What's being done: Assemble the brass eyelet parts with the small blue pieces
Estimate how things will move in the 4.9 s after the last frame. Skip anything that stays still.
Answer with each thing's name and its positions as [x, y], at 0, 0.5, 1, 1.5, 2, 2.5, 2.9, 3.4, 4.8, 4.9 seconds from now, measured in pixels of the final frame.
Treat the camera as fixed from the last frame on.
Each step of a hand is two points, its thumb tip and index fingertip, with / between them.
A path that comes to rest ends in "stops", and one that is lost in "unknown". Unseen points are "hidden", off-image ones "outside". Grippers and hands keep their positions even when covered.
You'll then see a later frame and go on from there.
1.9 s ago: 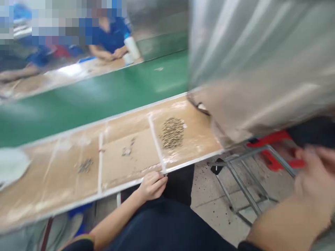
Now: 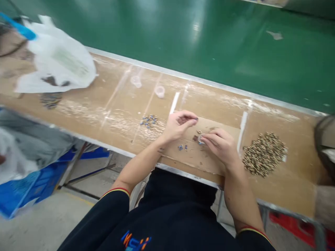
thin wooden toothpick: [216, 136] [211, 138] [211, 139] [220, 135] [224, 139] [222, 139] [220, 138] [212, 139] [216, 135] [216, 135]
small blue piece: [197, 119] [198, 120] [199, 120] [204, 126] [210, 137] [210, 138] [208, 135] stops
left hand: [200, 123]/[197, 120] [200, 121]/[197, 118] [204, 124]/[195, 123] [208, 131]/[201, 128] [214, 141]/[207, 140] [215, 141]/[209, 142] [211, 139]/[204, 137] [207, 141]/[198, 138] [206, 141]/[201, 138] [207, 141]/[201, 138]
right hand: [202, 138]/[201, 138] [205, 136]/[206, 138] [205, 138]/[207, 141] [229, 133]/[229, 139] [234, 137]/[232, 144] [226, 137]/[226, 143] [224, 137]/[225, 141] [211, 148]/[209, 140] [266, 142]/[268, 139] [266, 142]/[271, 136]

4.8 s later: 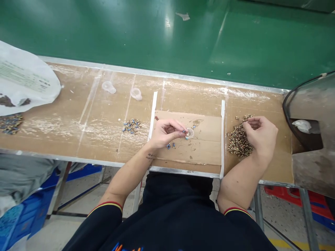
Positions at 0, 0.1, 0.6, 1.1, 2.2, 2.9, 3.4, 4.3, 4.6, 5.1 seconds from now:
brass eyelet part: hidden hidden [247, 122] [223, 129] [199, 135] [199, 134] [196, 134] [195, 135] [194, 130] [196, 130]
left hand: [186, 136]/[181, 134] [186, 136]/[181, 133] [186, 136]/[183, 132] [189, 138]/[186, 134] [191, 136]/[190, 134] [192, 138]/[189, 134] [194, 137]/[191, 134] [192, 137]/[191, 137] [190, 133]/[188, 131] [193, 135]/[192, 131]
right hand: [244, 124]/[245, 121] [244, 125]/[247, 118] [247, 124]/[245, 121] [222, 127]/[229, 123] [197, 136]/[198, 132] [197, 136]/[199, 137] [195, 134]/[205, 126] [194, 137]/[203, 129] [194, 138]/[202, 121] [196, 132]/[193, 132]

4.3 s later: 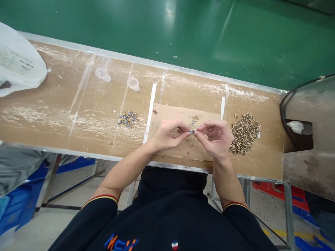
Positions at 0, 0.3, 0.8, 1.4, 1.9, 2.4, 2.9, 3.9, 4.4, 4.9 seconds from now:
thin wooden toothpick: [194, 124] [194, 124] [194, 124] [194, 124] [194, 124] [194, 124] [192, 127] [189, 128] [190, 127] [206, 127]
small blue piece: [167, 143] [167, 143] [167, 143] [167, 143] [167, 143] [167, 143] [166, 139] [176, 126] [182, 116] [189, 124]
left hand: [192, 133]/[191, 133] [190, 129]/[188, 127] [193, 131]/[192, 127] [192, 131]/[190, 131] [191, 130]/[190, 129] [102, 110]/[108, 120] [165, 139]/[165, 140] [163, 126]/[167, 128] [185, 119]/[180, 116] [190, 127]/[186, 124]
right hand: [194, 133]/[204, 125] [194, 134]/[203, 117] [196, 128]/[193, 128] [192, 130]/[190, 129] [192, 129]/[188, 125] [216, 125]/[210, 121] [190, 138]/[189, 132] [185, 127]/[185, 130] [186, 128]/[186, 132] [219, 127]/[214, 130]

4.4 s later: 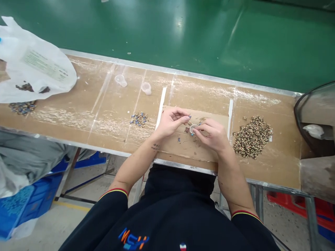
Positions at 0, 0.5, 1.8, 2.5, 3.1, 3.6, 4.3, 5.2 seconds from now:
thin wooden toothpick: [197, 128] [214, 126] [212, 129] [203, 127] [203, 127] [203, 127] hidden hidden
small blue piece: [189, 116] [198, 124] [200, 129] [200, 124] [197, 121] [198, 124] [199, 129] [200, 129]
brass eyelet part: hidden hidden hidden hidden hidden [215, 121] [202, 132] [201, 129]
left hand: [192, 119]/[188, 117] [197, 126]/[194, 124] [196, 131]/[194, 130] [191, 124]/[192, 124] [194, 124]/[191, 119] [196, 125]/[194, 125] [197, 131]/[192, 129] [199, 132]/[194, 130]
right hand: [193, 129]/[193, 132] [225, 125]/[221, 130] [216, 127]/[216, 129] [266, 117]/[262, 117] [243, 119]/[243, 119] [215, 124]/[214, 123] [200, 133]/[202, 133] [199, 132]/[209, 124]

